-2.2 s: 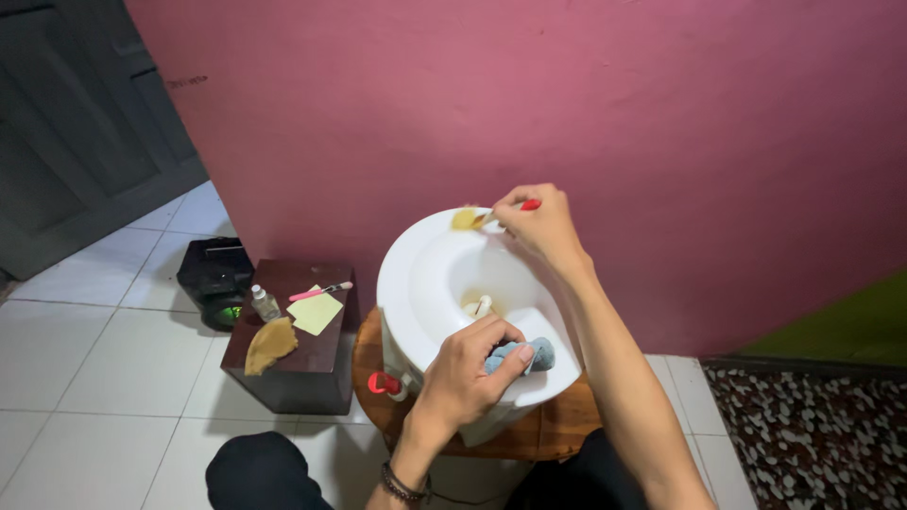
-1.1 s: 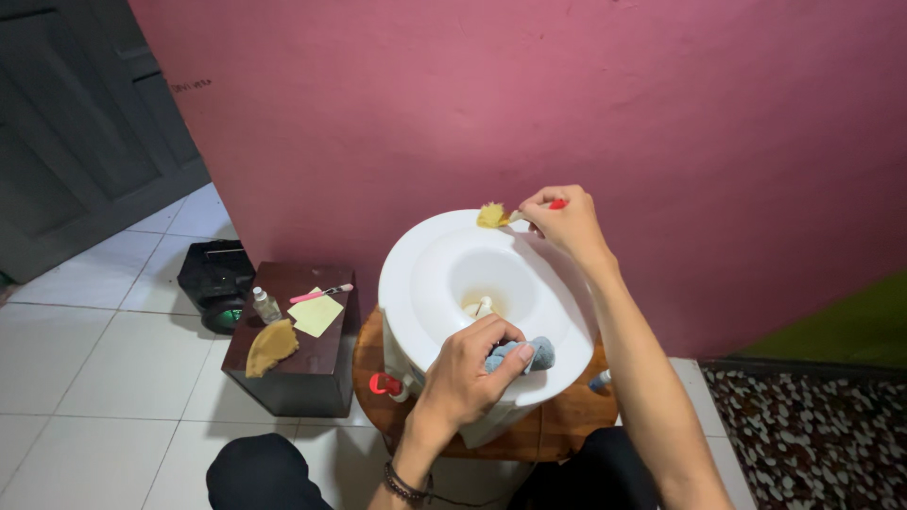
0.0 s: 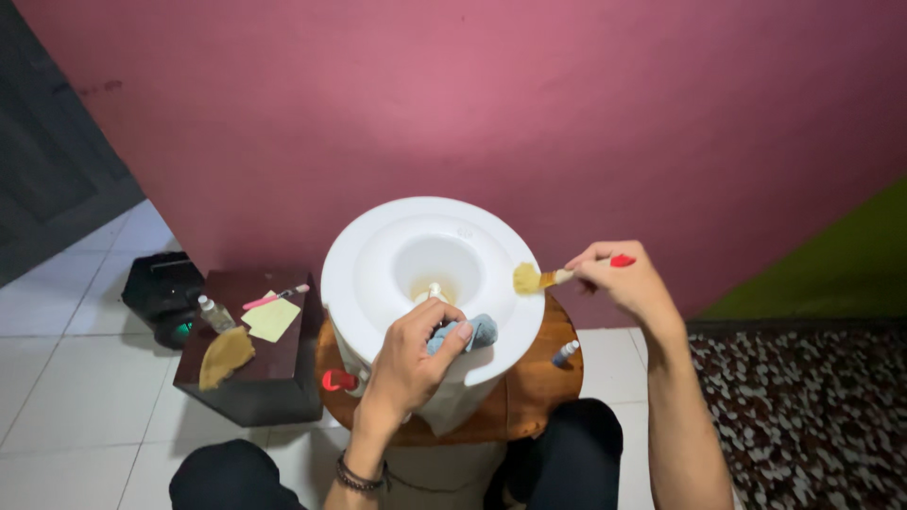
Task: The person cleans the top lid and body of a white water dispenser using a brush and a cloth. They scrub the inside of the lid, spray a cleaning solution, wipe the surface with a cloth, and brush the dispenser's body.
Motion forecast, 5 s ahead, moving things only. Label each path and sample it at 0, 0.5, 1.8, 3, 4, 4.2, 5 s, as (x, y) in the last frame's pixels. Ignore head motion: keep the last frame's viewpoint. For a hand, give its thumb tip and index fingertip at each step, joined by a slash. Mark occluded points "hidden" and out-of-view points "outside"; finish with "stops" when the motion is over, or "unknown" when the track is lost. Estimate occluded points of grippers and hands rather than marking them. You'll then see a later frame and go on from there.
paintbrush with yellow bristles and red-tipped handle: (570, 273) (559, 280) (565, 279) (569, 257) (560, 270) (567, 299) (566, 304)
right hand: (577, 264)/(566, 267) (567, 273)/(558, 277) (571, 274)/(563, 274) (569, 254)/(564, 247) (566, 277)/(553, 275) (572, 307)/(563, 304) (571, 307)/(560, 303)

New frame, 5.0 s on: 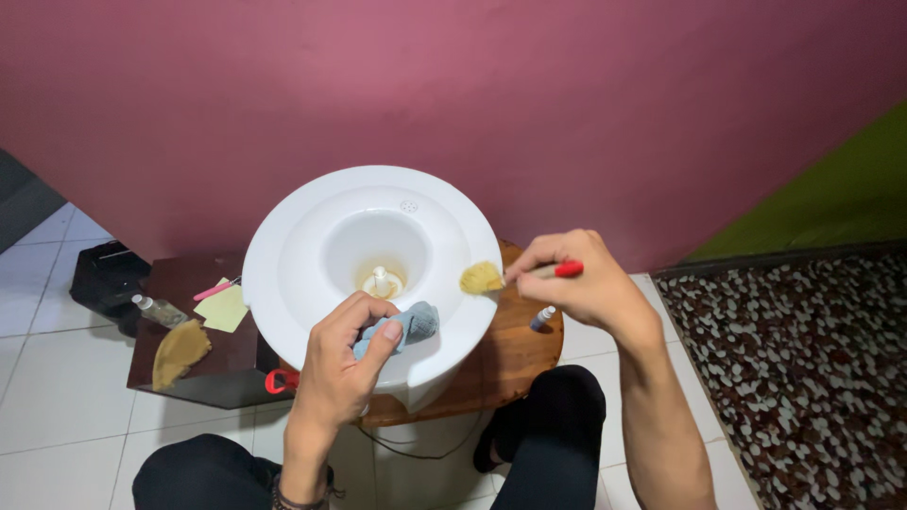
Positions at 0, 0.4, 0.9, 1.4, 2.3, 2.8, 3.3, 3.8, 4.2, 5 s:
paintbrush with yellow bristles and red-tipped handle: (519, 275) (512, 278) (507, 263) (489, 257) (426, 231) (543, 270) (529, 320) (499, 342) (501, 324) (433, 303)
small blue-grey cloth: (400, 329) (398, 327) (403, 327) (403, 330) (402, 334) (400, 333) (311, 322) (330, 300) (362, 307) (429, 342)
left hand: (398, 323)/(394, 324) (398, 321)/(394, 323) (400, 324)/(397, 324) (402, 326)/(397, 324) (405, 328)/(397, 325) (399, 327)/(396, 327) (261, 336)/(305, 314) (325, 308)/(319, 287) (358, 322)/(348, 298) (403, 358)/(414, 330)
right hand: (523, 279)/(512, 274) (519, 282)/(504, 273) (507, 267)/(499, 257) (486, 259)/(481, 250) (422, 243)/(412, 233) (541, 272)/(534, 258) (522, 329)/(521, 315) (487, 346)/(492, 333) (492, 336)/(496, 322) (454, 375)/(440, 318)

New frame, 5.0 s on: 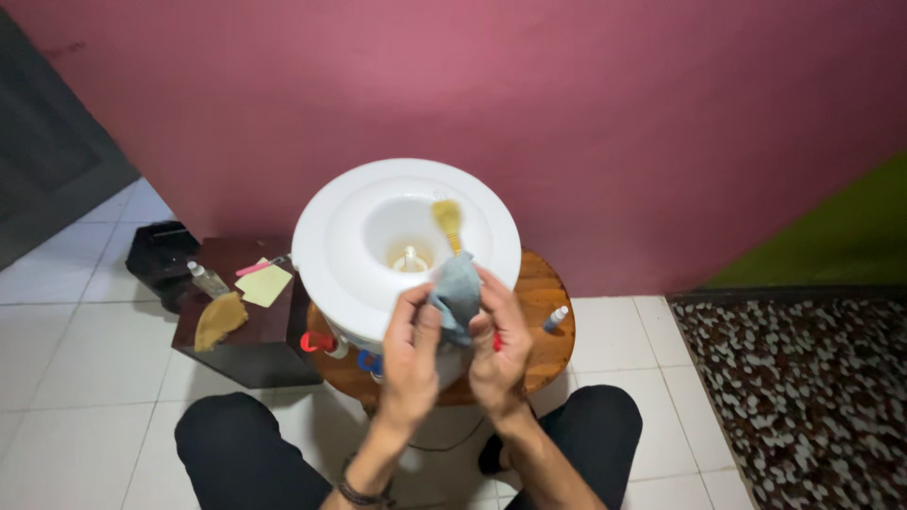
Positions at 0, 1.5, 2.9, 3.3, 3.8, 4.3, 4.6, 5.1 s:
paintbrush with yellow bristles and red-tipped handle: (462, 261) (366, 219) (365, 216) (367, 215) (366, 212) (365, 213) (371, 212) (361, 212)
small blue-grey cloth: (455, 297) (482, 276) (461, 175) (481, 279) (451, 169) (491, 235) (481, 266) (453, 192)
left hand: (431, 309)/(441, 290) (372, 208)/(376, 205) (376, 212)/(381, 215) (378, 212)/(383, 215) (377, 210)/(384, 213) (373, 210)/(382, 216) (380, 211)/(386, 214) (369, 211)/(380, 215)
right hand: (475, 322)/(466, 278) (489, 293)/(488, 271) (482, 183)/(467, 169) (513, 312)/(489, 284) (470, 173)/(454, 161) (515, 247)/(498, 228) (503, 279)/(485, 258) (476, 203)/(459, 191)

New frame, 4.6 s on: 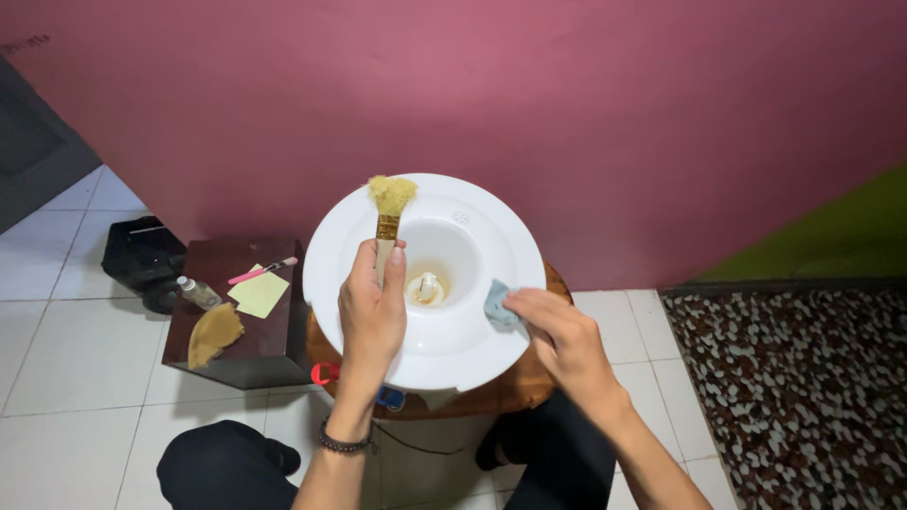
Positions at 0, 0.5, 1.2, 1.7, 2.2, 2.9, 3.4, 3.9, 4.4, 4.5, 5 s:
small blue-grey cloth: (502, 305) (471, 219) (437, 230) (461, 271) (431, 220) (495, 250) (464, 290) (501, 256) (509, 282) (513, 244) (515, 301)
left hand: (397, 250)/(401, 247) (385, 248)/(393, 247) (390, 245)/(394, 253) (379, 248)/(389, 252) (383, 249)/(391, 252) (389, 247)/(392, 263) (382, 245)/(388, 252) (384, 247)/(390, 251) stops
right hand: (525, 318)/(507, 297) (496, 233)/(477, 218) (453, 251)/(440, 248) (492, 301)/(464, 274) (476, 234)/(441, 211) (536, 260)/(500, 236) (487, 290)/(463, 285) (529, 275)/(506, 252) (521, 305)/(515, 280) (524, 258)/(516, 243) (531, 331)/(515, 309)

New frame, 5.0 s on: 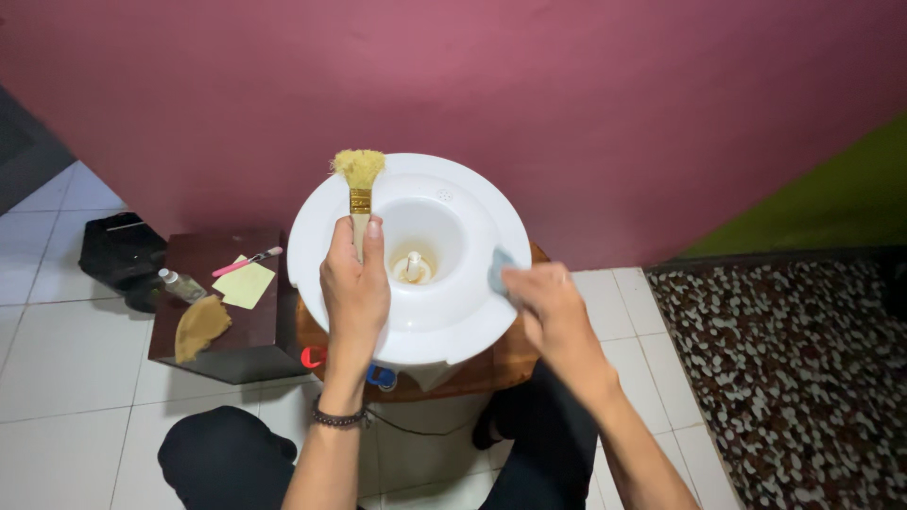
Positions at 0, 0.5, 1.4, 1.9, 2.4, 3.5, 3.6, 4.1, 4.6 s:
paintbrush with yellow bristles and red-tipped handle: (360, 222) (363, 221) (363, 223) (365, 225) (336, 221) (292, 231) (292, 229) (308, 222) (315, 222)
small blue-grey cloth: (502, 272) (484, 184) (475, 299) (452, 168) (510, 233) (400, 161) (418, 155) (441, 198) (399, 197)
left hand: (374, 223)/(376, 229) (377, 222)/(383, 224) (376, 224)/(380, 229) (378, 224)/(382, 230) (348, 222)/(366, 221) (303, 227)/(325, 226) (303, 225)/(326, 224) (317, 219)/(340, 222) (325, 221)/(347, 223)
right hand: (519, 301)/(501, 280) (495, 193)/(487, 185) (500, 325)/(479, 298) (470, 174)/(456, 160) (531, 247)/(515, 226) (423, 179)/(402, 160) (435, 171)/(426, 160) (469, 218)/(444, 205) (421, 206)/(411, 195)

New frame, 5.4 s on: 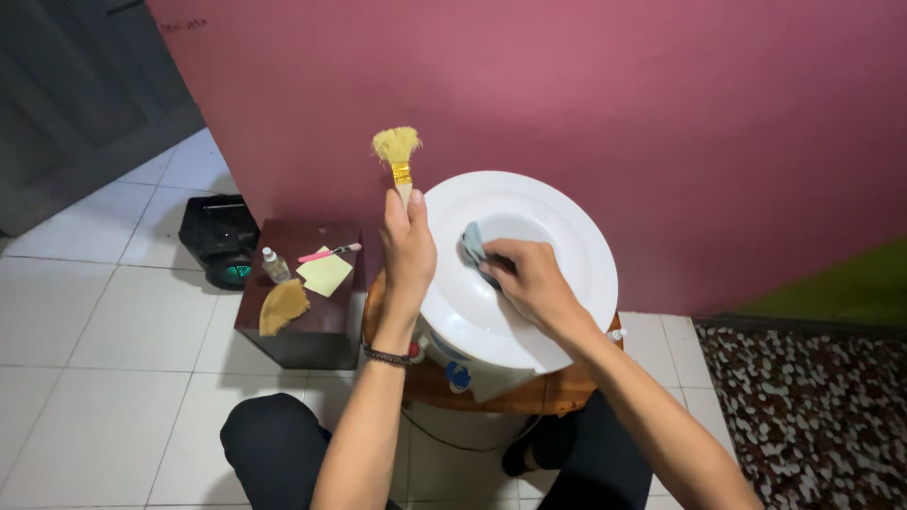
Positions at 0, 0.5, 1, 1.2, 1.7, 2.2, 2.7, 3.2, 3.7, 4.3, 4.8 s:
paintbrush with yellow bristles and red-tipped handle: (404, 191) (413, 196) (409, 193) (407, 193) (409, 193) (404, 195) (409, 193) (402, 195) (401, 195) (411, 196) (364, 200)
small blue-grey cloth: (476, 246) (470, 198) (466, 203) (447, 243) (532, 176) (428, 193) (538, 181) (550, 193) (563, 207) (525, 202) (412, 235)
left hand: (414, 192)/(416, 202) (422, 200)/(418, 210) (418, 197)/(418, 208) (417, 195)/(417, 208) (417, 196)/(417, 211) (415, 197)/(416, 212) (419, 196)/(416, 212) (412, 199)/(411, 208) (412, 199)/(408, 213) (420, 201)/(418, 214) (377, 201)/(386, 217)
right hand: (484, 265)/(479, 252) (491, 216)/(478, 198) (492, 242)/(472, 213) (480, 274)/(455, 251) (551, 197)/(535, 175) (459, 206)/(437, 188) (556, 198)/(539, 179) (428, 219)/(408, 206) (585, 224)/(569, 205) (550, 220)/(531, 201) (449, 258)/(416, 240)

